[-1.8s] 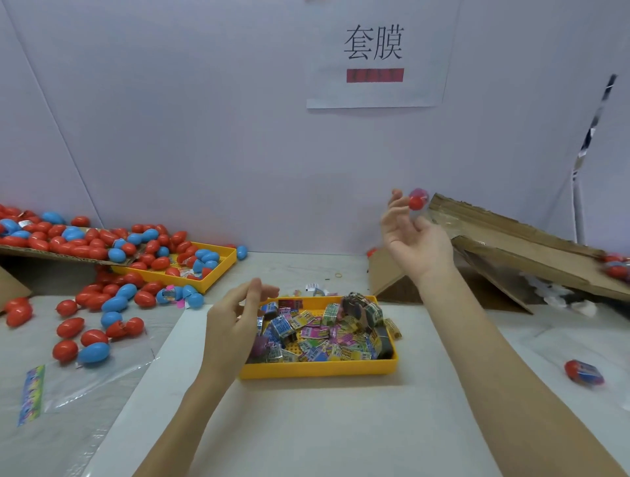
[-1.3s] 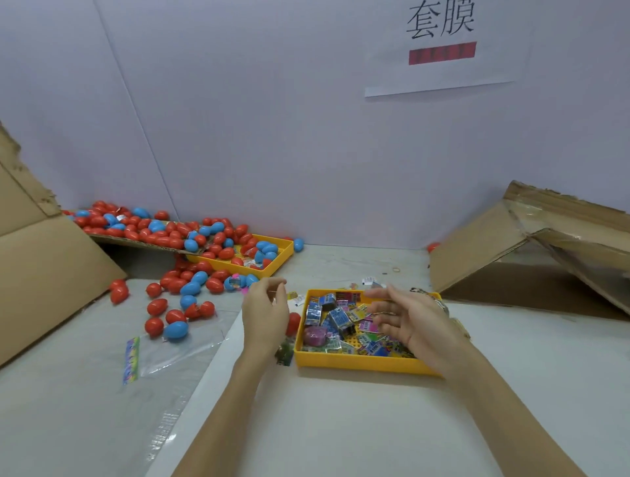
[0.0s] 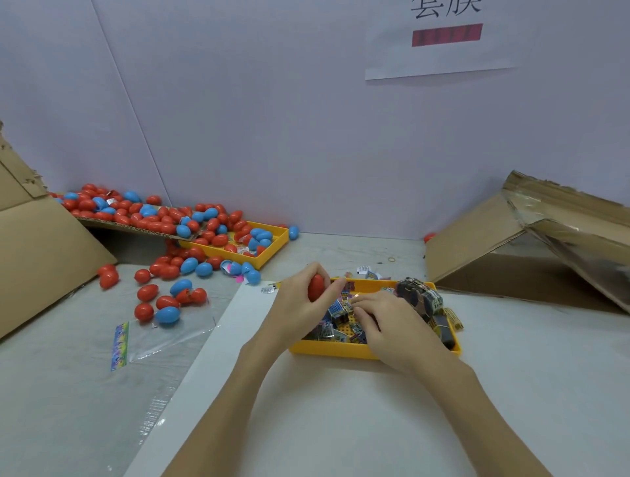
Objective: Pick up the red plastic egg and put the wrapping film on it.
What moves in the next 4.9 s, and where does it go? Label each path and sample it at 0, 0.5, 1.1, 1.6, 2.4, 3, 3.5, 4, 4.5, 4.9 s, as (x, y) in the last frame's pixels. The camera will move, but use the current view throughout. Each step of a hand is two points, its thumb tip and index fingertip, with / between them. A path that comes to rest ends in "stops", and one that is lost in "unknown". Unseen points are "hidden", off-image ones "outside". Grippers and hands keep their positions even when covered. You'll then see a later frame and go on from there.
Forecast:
red plastic egg: (316, 287) (319, 288) (311, 284) (313, 284) (320, 287) (340, 285) (331, 297) (321, 288) (342, 290) (346, 281)
yellow wrapping film: hidden (352, 298) (351, 281) (356, 281) (360, 279) (377, 287) (361, 289) (362, 276) (369, 292) (365, 288)
left hand: (345, 280)/(332, 288) (340, 285)/(334, 278) (344, 280)/(339, 278) (343, 276)/(339, 282) (353, 284)/(348, 282) (347, 283)/(350, 270) (359, 286)/(361, 292) (355, 280)/(354, 282) (354, 289)/(344, 274) (348, 275)/(342, 266)
right hand: (357, 306)/(348, 309) (357, 301)/(351, 306) (359, 278)/(359, 255) (375, 284)/(372, 286) (364, 283)/(359, 282) (382, 277)/(376, 281) (359, 293)/(353, 291) (358, 280)/(362, 270) (366, 290)/(366, 295) (364, 286)/(355, 296)

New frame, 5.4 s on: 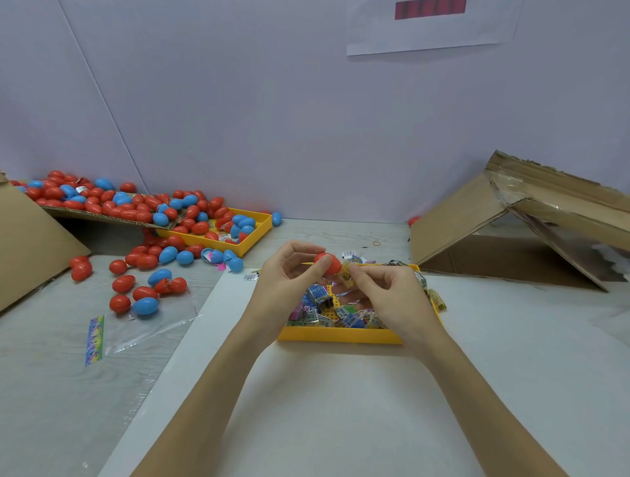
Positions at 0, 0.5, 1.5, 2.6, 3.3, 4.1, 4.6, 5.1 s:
red plastic egg: (329, 264) (328, 264) (333, 264) (337, 260) (337, 262) (336, 282) (332, 279) (557, 171)
yellow wrapping film: (346, 271) (347, 268) (349, 260) (354, 256) (342, 269) (338, 274) (332, 274) (557, 172)
left hand: (329, 254)/(324, 247) (333, 260)/(322, 249) (333, 257)/(334, 245) (335, 259)/(337, 238) (342, 271)/(339, 242) (334, 269)/(337, 255) (327, 251)/(339, 253) (285, 235)/(314, 256)
right hand: (351, 263)/(336, 275) (352, 260)/(334, 273) (347, 263)/(348, 254) (352, 261)/(351, 248) (344, 265)/(334, 267) (338, 268)/(322, 283) (338, 270)/(317, 282) (483, 170)/(437, 156)

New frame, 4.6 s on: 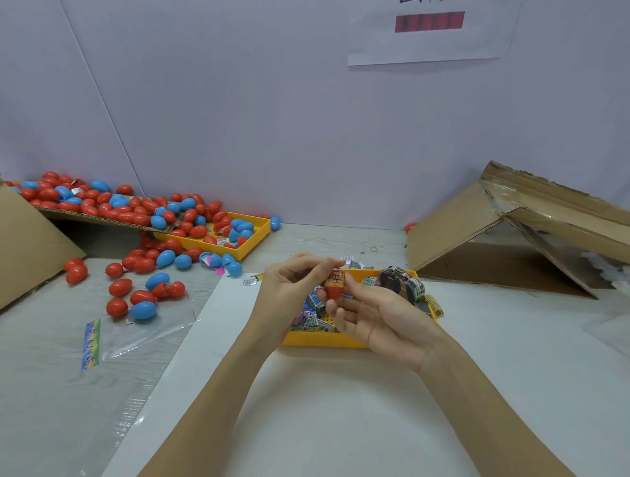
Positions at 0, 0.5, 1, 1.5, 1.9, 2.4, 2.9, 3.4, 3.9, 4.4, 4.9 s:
red plastic egg: (334, 284) (551, 182) hidden hidden hidden hidden hidden hidden hidden hidden hidden
yellow wrapping film: (335, 279) (550, 183) hidden hidden hidden hidden hidden hidden hidden hidden hidden
red plastic egg: hidden hidden hidden hidden (287, 246) (316, 289) (307, 285) (302, 286) (306, 289) (298, 285) (306, 294)
blue wrapping film: hidden hidden hidden hidden hidden hidden (343, 290) (336, 272) (337, 284) (336, 274) (323, 268)
left hand: (330, 257)/(341, 259) (287, 241)/(315, 262) (250, 252)/(250, 247) (222, 236)/(215, 241) (305, 247)/(292, 237) (309, 265)/(322, 269) (325, 269)/(326, 273) (329, 274)/(331, 274) (339, 283)/(330, 285) (324, 270)/(329, 270) (317, 268)/(326, 287)
right hand: (340, 276)/(320, 288) (480, 180)/(436, 165) (370, 263)/(349, 274) (361, 266)/(342, 277) (364, 274)/(355, 269) (347, 297)/(345, 300) (348, 283)/(344, 284) (339, 273)/(336, 250) (347, 279)/(339, 277) (362, 265)/(345, 272) (336, 282)/(330, 240)

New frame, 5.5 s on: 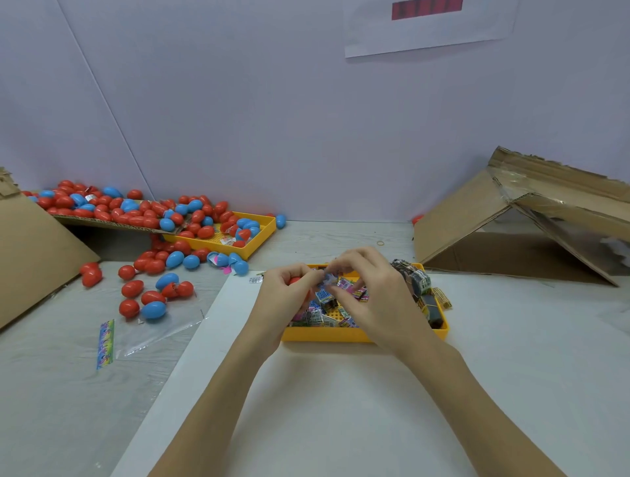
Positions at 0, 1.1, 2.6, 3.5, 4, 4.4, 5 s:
red plastic egg: (296, 283) (335, 279) (330, 272) (331, 268) (328, 262) (326, 258) (331, 262)
blue wrapping film: (328, 279) (352, 264) (353, 266) (349, 266) (344, 260) (342, 257) (343, 267)
left hand: (324, 270)/(323, 289) (332, 274)/(342, 263) (337, 279)/(339, 256) (333, 267)/(332, 249) (334, 268)/(326, 247) (330, 262)/(324, 243) (339, 273)/(333, 240)
right hand: (329, 284)/(328, 264) (355, 262)/(350, 270) (353, 262)/(351, 273) (353, 261)/(346, 271) (343, 269)/(347, 258) (344, 264)/(349, 251) (345, 266)/(332, 267)

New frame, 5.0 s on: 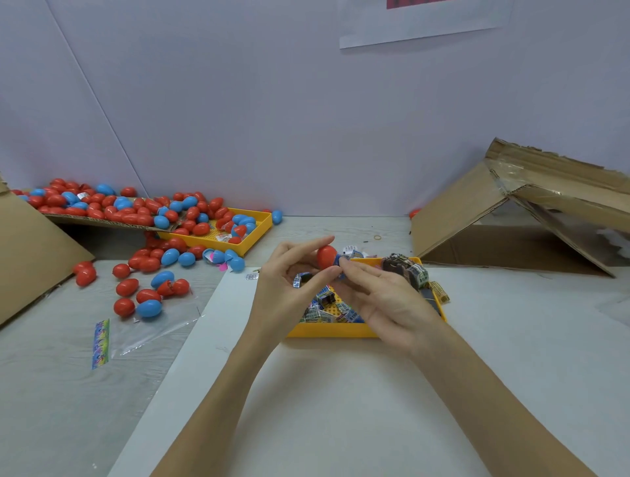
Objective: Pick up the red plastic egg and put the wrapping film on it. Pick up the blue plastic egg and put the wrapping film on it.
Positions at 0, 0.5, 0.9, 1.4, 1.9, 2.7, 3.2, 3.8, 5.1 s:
red plastic egg: (328, 258) (335, 271) (343, 266) (331, 262) (397, 205) hidden hidden hidden hidden
blue wrapping film: (340, 263) (334, 270) (341, 264) (329, 262) (398, 209) hidden hidden hidden hidden
left hand: (336, 268)/(329, 235) (323, 260)/(331, 244) (343, 272)/(347, 243) (339, 273)/(331, 244) (327, 261)/(322, 235) (278, 257)/(281, 249) (255, 219)/(257, 216) (261, 210)/(253, 220) (331, 238)/(325, 241)
right hand: (342, 261)/(328, 262) (336, 264)/(325, 272) (343, 254)/(331, 268) (339, 254)/(312, 268) (404, 200)/(376, 213) (387, 251)/(374, 259) (363, 271)/(357, 284) (358, 271)/(352, 283) (353, 281)/(348, 293)

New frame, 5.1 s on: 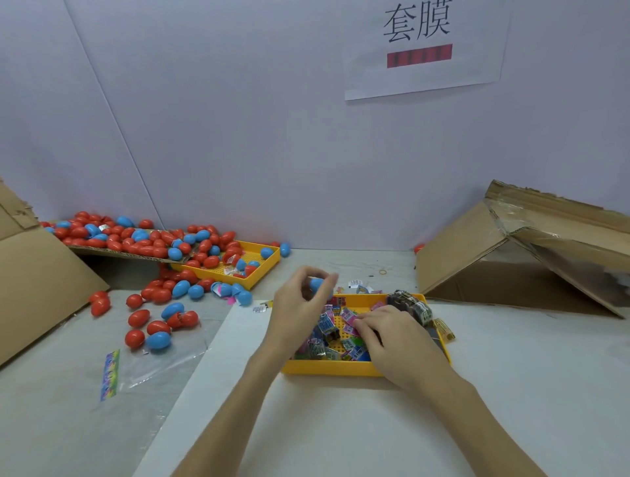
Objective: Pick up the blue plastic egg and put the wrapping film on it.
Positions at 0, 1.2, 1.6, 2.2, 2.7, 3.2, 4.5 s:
blue plastic egg: (317, 285) (310, 301) (307, 300) (314, 297) (322, 316) (320, 311) (345, 308)
pink wrapping film: (350, 319) (342, 311) (339, 317) (353, 306) (359, 303) (358, 305) (367, 309)
left hand: (335, 276)/(330, 279) (341, 315)/(342, 293) (341, 322)/(333, 315) (343, 311)/(346, 301) (357, 314)/(350, 311) (357, 319)/(345, 306) (345, 313)/(351, 295)
right hand: (357, 318)/(353, 329) (357, 317)/(350, 318) (365, 298)/(359, 319) (360, 302)/(352, 289) (358, 306)/(358, 285) (368, 298)/(361, 299) (359, 310)/(365, 289)

